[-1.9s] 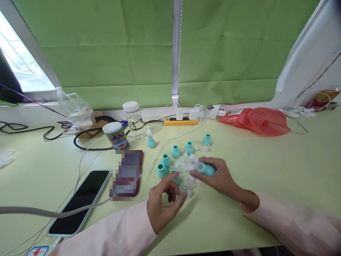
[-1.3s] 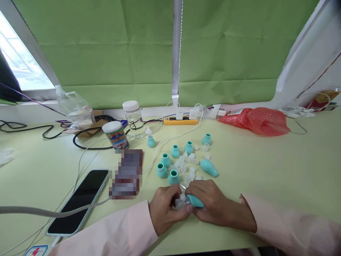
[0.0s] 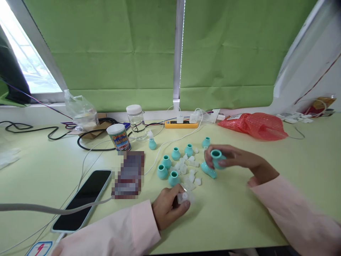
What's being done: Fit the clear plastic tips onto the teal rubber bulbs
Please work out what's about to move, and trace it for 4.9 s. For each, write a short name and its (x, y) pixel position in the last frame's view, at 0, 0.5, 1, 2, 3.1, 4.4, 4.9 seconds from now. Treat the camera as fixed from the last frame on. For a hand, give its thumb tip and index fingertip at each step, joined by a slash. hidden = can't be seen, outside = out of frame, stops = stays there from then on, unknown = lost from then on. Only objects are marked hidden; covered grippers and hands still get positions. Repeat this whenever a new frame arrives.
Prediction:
teal rubber bulb: (217, 159) (214, 152) stops
clear plastic connector with tube: (184, 197) (183, 187) (184, 186) (179, 189) (184, 190) hidden hidden
left hand: (189, 203)/(185, 204) (182, 191)/(181, 182) (185, 192)/(182, 183) (180, 192)/(181, 193) (185, 193)/(182, 187) (183, 197)/(190, 191) (186, 202)/(192, 199)
right hand: (219, 166)/(212, 165) (214, 154)/(211, 148) (193, 188)/(189, 177) (187, 191)/(183, 192) (194, 173)/(192, 176) (191, 175)/(187, 174) (193, 194)/(196, 195)

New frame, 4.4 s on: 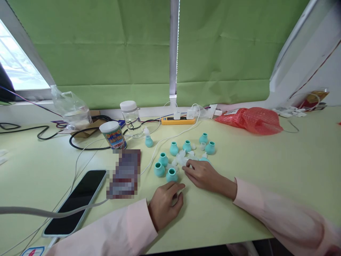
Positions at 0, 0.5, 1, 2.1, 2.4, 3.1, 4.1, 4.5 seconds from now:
teal rubber bulb: (149, 142) (149, 142) (149, 142) (204, 199) (200, 215) (201, 170) (193, 209) (209, 145)
translucent plastic cone tip: (146, 132) (146, 132) (146, 132) (175, 186) (178, 198) (188, 168) hidden hidden
clear plastic connector with tube: (148, 136) (148, 136) (148, 136) (185, 187) (187, 204) (196, 160) (185, 207) (189, 200)
left hand: (181, 195)/(187, 189) (183, 200)/(189, 196) (185, 203)/(189, 199) (180, 195)/(177, 206) (176, 180)/(175, 209) (180, 179)/(186, 179) (185, 191)/(177, 212) (188, 190)/(184, 202)
right hand: (189, 172)/(184, 171) (190, 191)/(193, 192) (181, 168)/(181, 170) (199, 200)/(200, 203) (193, 221)/(197, 226) (187, 171)/(184, 163) (191, 219)/(185, 220) (207, 150)/(206, 139)

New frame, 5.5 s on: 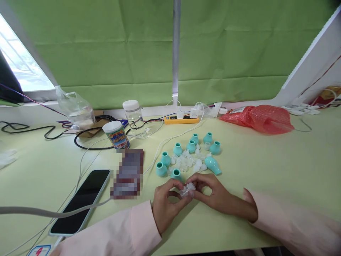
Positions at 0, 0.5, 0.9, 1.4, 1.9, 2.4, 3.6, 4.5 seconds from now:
clear plastic connector with tube: (188, 190) (196, 197) (194, 193) (199, 199) (206, 205) hidden hidden hidden
left hand: (192, 195)/(186, 192) (198, 205)/(198, 206) (190, 198)/(197, 196) (193, 204)/(197, 207) (189, 191)/(191, 196) (182, 191)/(183, 193) (184, 188)/(184, 181) (189, 188)/(191, 188)
right hand: (189, 193)/(187, 187) (197, 203)/(192, 198) (197, 197)/(192, 192) (197, 198)/(196, 198) (204, 206)/(199, 204) (193, 180)/(189, 179) (188, 166)/(183, 161) (191, 174)/(191, 171)

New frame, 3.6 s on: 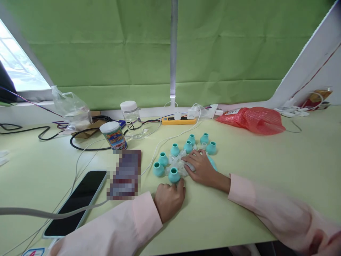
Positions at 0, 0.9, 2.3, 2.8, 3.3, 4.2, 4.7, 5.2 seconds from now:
teal rubber bulb: (174, 176) (174, 176) (174, 176) (174, 176) (174, 176) (174, 175) (179, 183) (174, 188)
clear plastic connector with tube: hidden (187, 168) (186, 180) (187, 181) (187, 185) (192, 170) (196, 174) (189, 185)
left hand: (181, 188)/(182, 181) (186, 187)/(188, 187) (180, 182)/(184, 177) (181, 192)/(191, 175) (187, 192)/(185, 180) (179, 179)/(172, 168) (179, 190)/(182, 183) (190, 194)/(183, 192)
right hand: (185, 166)/(181, 161) (188, 173)/(187, 170) (186, 188)/(184, 174) (187, 184)/(185, 175) (188, 189)/(192, 182) (192, 175)/(193, 168) (194, 181)/(192, 175) (193, 190)/(186, 183)

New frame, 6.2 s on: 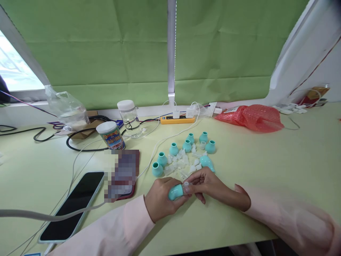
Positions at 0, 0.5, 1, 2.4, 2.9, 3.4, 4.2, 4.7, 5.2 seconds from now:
teal rubber bulb: (176, 192) (171, 187) (171, 186) (169, 189) (168, 188) (182, 193) (230, 142) stops
clear plastic connector with tube: (187, 188) (185, 183) (185, 184) (182, 182) (181, 181) (190, 179) (220, 149) (234, 135) (234, 135)
translucent plastic cone tip: hidden hidden hidden (190, 181) (188, 180) (196, 171) (222, 145) (236, 130) (236, 130)
left hand: (188, 195)/(186, 189) (185, 192)/(180, 182) (185, 194)/(178, 185) (184, 186)/(182, 193) (185, 188)/(186, 188) (182, 192)/(186, 175) (169, 179)/(167, 176) (171, 183)/(170, 182) (180, 184)/(180, 171)
right hand: (185, 191)/(183, 190) (189, 186)/(180, 174) (188, 192)/(182, 182) (195, 183)/(188, 180) (194, 184)/(186, 180) (201, 166)/(197, 166) (233, 123)/(241, 123) (182, 185)/(178, 177) (186, 179)/(185, 174)

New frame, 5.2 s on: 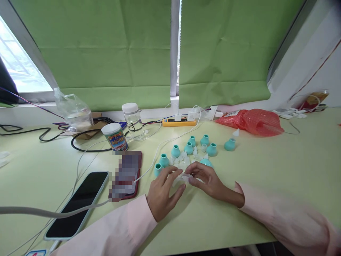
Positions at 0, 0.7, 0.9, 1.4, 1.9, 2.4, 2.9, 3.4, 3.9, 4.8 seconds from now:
clear plastic connector with tube: (185, 178) (182, 191) (181, 187) (179, 177) (178, 178) (179, 178) (178, 179) (181, 180) (183, 182) (184, 183)
left hand: (182, 184)/(182, 172) (182, 194)/(183, 190) (182, 192)/(183, 188) (182, 180)/(180, 173) (182, 181)/(182, 173) (182, 181)/(182, 173) (181, 182)/(180, 175) (183, 185)/(185, 177) (185, 185)/(187, 182) (185, 188)/(186, 178)
right hand: (189, 179)/(187, 174) (184, 174)/(179, 171) (182, 173)/(180, 174) (189, 174)/(186, 173) (187, 178)/(180, 174) (186, 179)/(179, 170) (185, 183)/(178, 173) (185, 176)/(181, 186) (184, 178)/(182, 185) (186, 181)/(181, 183)

